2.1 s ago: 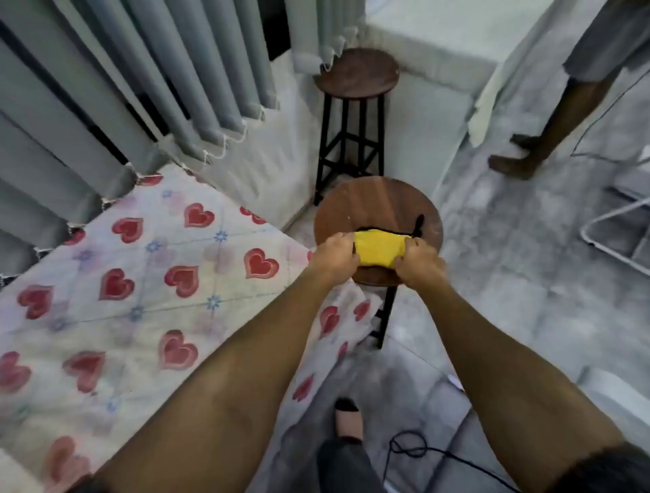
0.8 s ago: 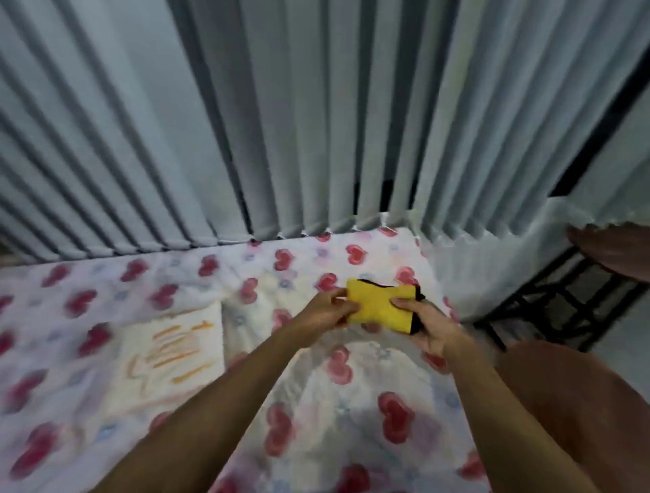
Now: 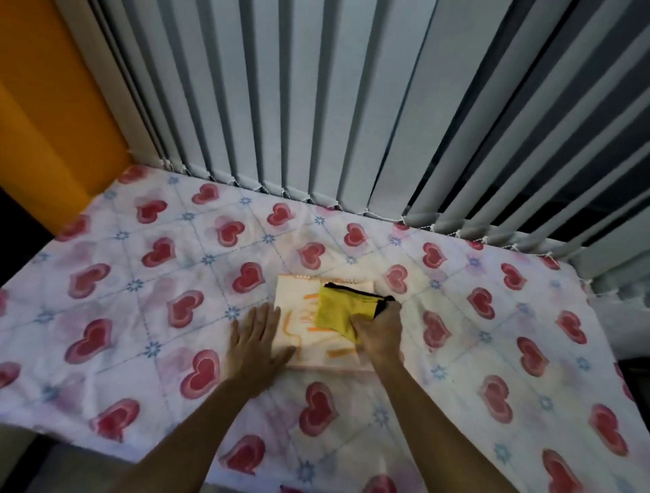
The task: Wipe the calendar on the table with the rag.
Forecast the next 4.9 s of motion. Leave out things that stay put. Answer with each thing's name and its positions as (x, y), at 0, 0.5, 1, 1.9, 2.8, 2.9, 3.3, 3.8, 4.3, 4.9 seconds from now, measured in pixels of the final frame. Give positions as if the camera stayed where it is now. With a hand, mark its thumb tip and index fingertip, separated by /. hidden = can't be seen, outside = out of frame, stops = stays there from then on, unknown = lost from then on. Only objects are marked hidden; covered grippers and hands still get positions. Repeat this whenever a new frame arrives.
yellow rag with black trim: (349, 311) (339, 313) (327, 319) (313, 329) (364, 352) (344, 349) (370, 360) (375, 351) (381, 335) (332, 299)
left hand: (294, 343)/(274, 308) (279, 340)/(271, 312) (281, 341)/(271, 314) (298, 364)/(271, 306) (300, 370)/(271, 307) (300, 371)/(271, 307) (300, 374)/(271, 310) (337, 345)/(332, 314) (337, 344)/(330, 315) (277, 346)/(268, 320)
right hand: (352, 318)/(381, 303) (327, 334)/(324, 301) (320, 341)/(315, 309) (323, 343)/(294, 324) (376, 367)/(345, 351) (353, 368)/(325, 349) (382, 380)/(351, 359) (381, 371)/(359, 339) (382, 365)/(368, 322) (332, 314)/(325, 286)

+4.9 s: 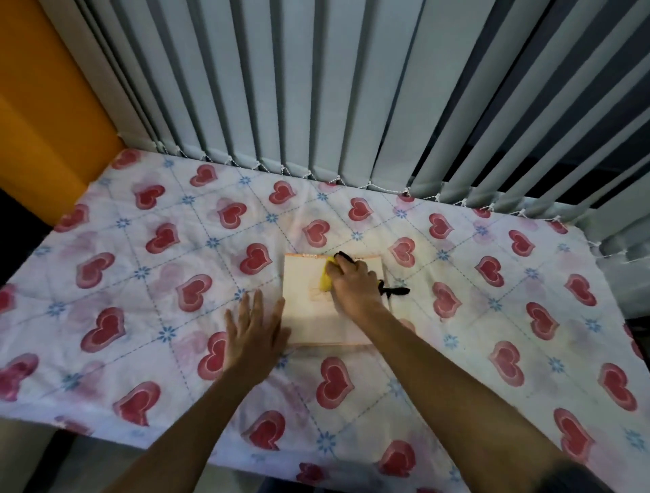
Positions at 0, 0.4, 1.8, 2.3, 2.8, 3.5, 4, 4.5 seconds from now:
yellow rag with black trim: (340, 274) (369, 273) (304, 337) (311, 337) (392, 339) (390, 310) (407, 314) (341, 283)
left hand: (289, 323)/(277, 298) (283, 324)/(274, 294) (286, 349)/(290, 285) (290, 349)/(291, 286) (345, 312)/(331, 277) (345, 325)/(332, 296) (309, 320)/(308, 293) (284, 317)/(279, 312)
right hand: (341, 289)/(332, 262) (368, 293)/(366, 261) (313, 355)/(286, 337) (327, 355)/(294, 339) (401, 360)/(377, 336) (396, 341)/(377, 307) (413, 331)/(400, 305) (347, 301)/(327, 278)

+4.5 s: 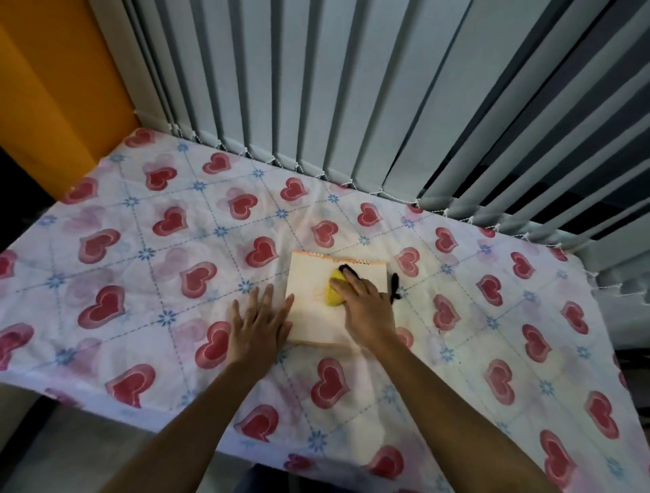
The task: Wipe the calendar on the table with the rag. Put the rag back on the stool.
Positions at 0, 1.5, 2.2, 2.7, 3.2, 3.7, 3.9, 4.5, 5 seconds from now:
yellow rag with black trim: (345, 287) (323, 319) (387, 313) (396, 347) (423, 351) (430, 349) (450, 358) outside outside
left hand: (288, 315)/(281, 309) (289, 320)/(281, 287) (340, 340)/(343, 308) (339, 340)/(341, 308) (436, 339)/(429, 347) (438, 317)/(427, 347) (466, 335)/(445, 343) outside outside
right hand: (349, 305)/(332, 280) (330, 341)/(307, 314) (391, 330)/(373, 304) (405, 364)/(384, 338) (437, 376)/(449, 340) (464, 346)/(449, 348) (492, 357)/(480, 366) outside outside

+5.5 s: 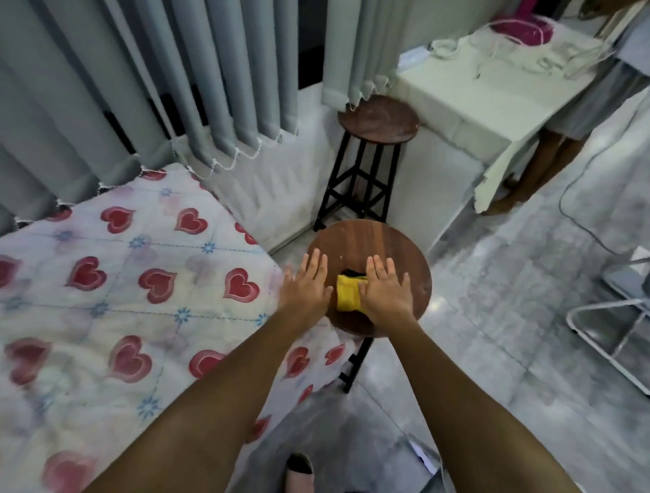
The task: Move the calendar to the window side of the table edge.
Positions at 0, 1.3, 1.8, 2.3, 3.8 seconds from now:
left hand: (327, 284)/(322, 253) outside outside outside outside
right hand: (361, 277)/(371, 256) outside outside outside outside

